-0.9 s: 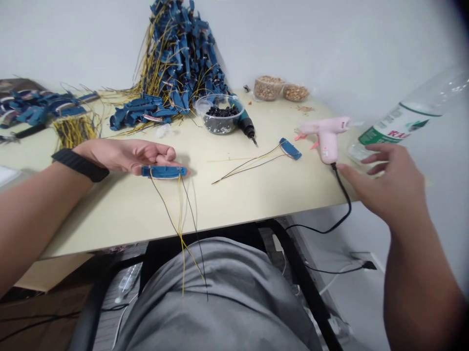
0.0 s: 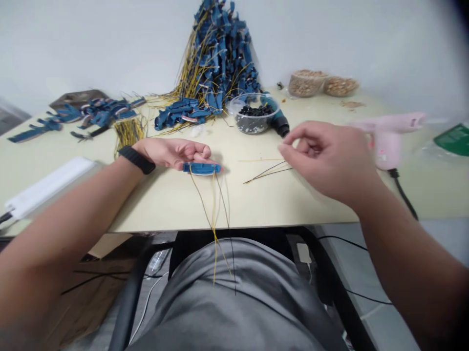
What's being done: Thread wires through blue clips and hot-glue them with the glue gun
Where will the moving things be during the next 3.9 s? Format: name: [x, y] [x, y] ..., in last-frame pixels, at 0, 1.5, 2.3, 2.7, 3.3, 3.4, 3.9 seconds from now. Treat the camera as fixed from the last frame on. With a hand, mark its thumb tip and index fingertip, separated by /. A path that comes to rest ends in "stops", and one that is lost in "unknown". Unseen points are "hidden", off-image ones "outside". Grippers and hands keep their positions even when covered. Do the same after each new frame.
blue clip with yellow and black wires: [202, 168] hidden [327, 141] [361, 168] [366, 181] stops
left hand: [175, 178]/[200, 162] [192, 128]/[213, 138] [190, 103]/[197, 120] [191, 106]/[199, 124] [193, 108]/[195, 123] [194, 108]/[195, 123] [200, 112]/[185, 123]

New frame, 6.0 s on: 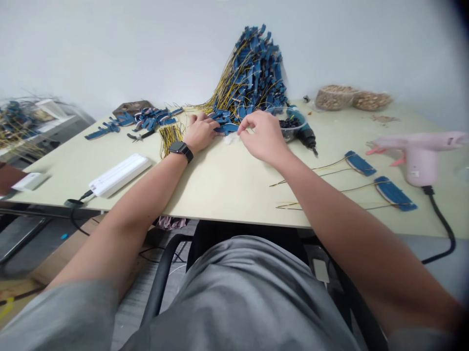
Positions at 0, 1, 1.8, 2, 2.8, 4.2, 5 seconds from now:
blue clip: hidden [237, 148] [236, 158] [236, 158] [233, 155] [236, 154] [236, 154]
left hand: [217, 131]/[220, 131] [234, 155]/[235, 152] [236, 145]/[232, 150] [219, 131]/[219, 131] [180, 153]/[180, 153] unknown
right hand: [247, 133]/[238, 137] [248, 143]/[239, 142] [235, 159]/[240, 161] [238, 159]/[237, 162] [238, 159]/[240, 161] [242, 159]/[239, 160] [242, 159]/[239, 159]

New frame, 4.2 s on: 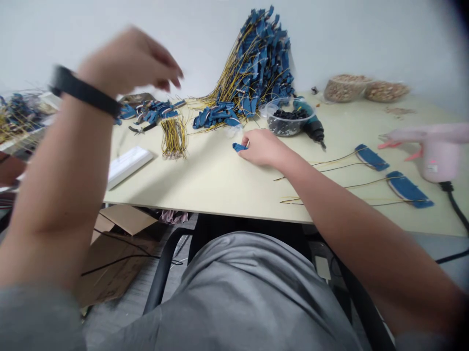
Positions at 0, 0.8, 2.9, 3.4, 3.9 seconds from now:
thin black wire: hidden [189, 145] [185, 166] stops
thin yellow wire: hidden hidden hidden [215, 129] [207, 155]
right hand: [245, 153]/[242, 153] [245, 153]/[242, 153] [245, 152]/[241, 153] [243, 151]/[242, 152] [241, 143]/[238, 145]

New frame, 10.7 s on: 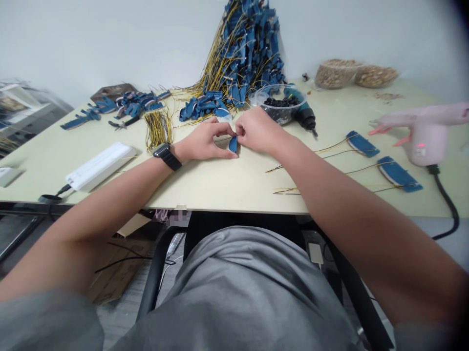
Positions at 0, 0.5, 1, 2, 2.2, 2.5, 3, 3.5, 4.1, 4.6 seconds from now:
blue clip: [234, 144] [234, 144] [233, 143] [233, 143] [233, 144] [233, 143] [233, 143] [233, 143] [233, 145] [227, 137]
left hand: [239, 162]/[232, 142] [244, 161]/[230, 146] [240, 161]/[236, 127] [240, 159]/[234, 141] [240, 159]/[234, 141] [240, 159]/[235, 141] [240, 159]/[234, 142] [237, 153]/[232, 132] [240, 164]/[236, 141] [226, 155]/[237, 128]
right hand: [239, 138]/[236, 141] [242, 136]/[239, 141] [244, 136]/[238, 143] [241, 137]/[236, 141] [241, 137]/[237, 142] [241, 137]/[237, 142] [242, 135]/[237, 141] [243, 137]/[236, 141] [241, 138]/[237, 141] [237, 127]/[237, 128]

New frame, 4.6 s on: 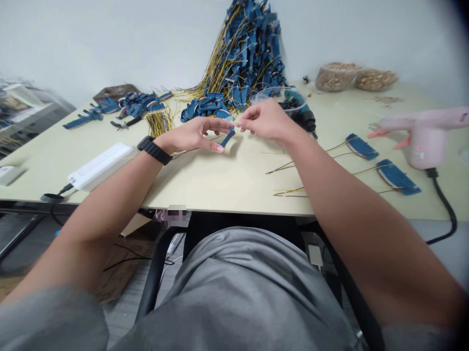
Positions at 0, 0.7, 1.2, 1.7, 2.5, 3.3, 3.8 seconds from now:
blue clip: [228, 138] [228, 142] [228, 146] [229, 149] [230, 150] [236, 147] [236, 147]
thin yellow wire: [187, 151] [186, 153] [217, 146] [217, 145] [221, 144] stops
left hand: [226, 156]/[238, 130] [224, 160]/[238, 135] [224, 163]/[239, 140] [228, 166]/[239, 144] [235, 165]/[237, 143] [244, 156]/[237, 128] [228, 125]/[227, 122]
right hand: [238, 128]/[238, 130] [236, 138]/[238, 139] [236, 143]/[236, 140] [239, 146]/[239, 141] [242, 139]/[238, 139] [248, 94]/[246, 101] [377, 143]/[376, 150]

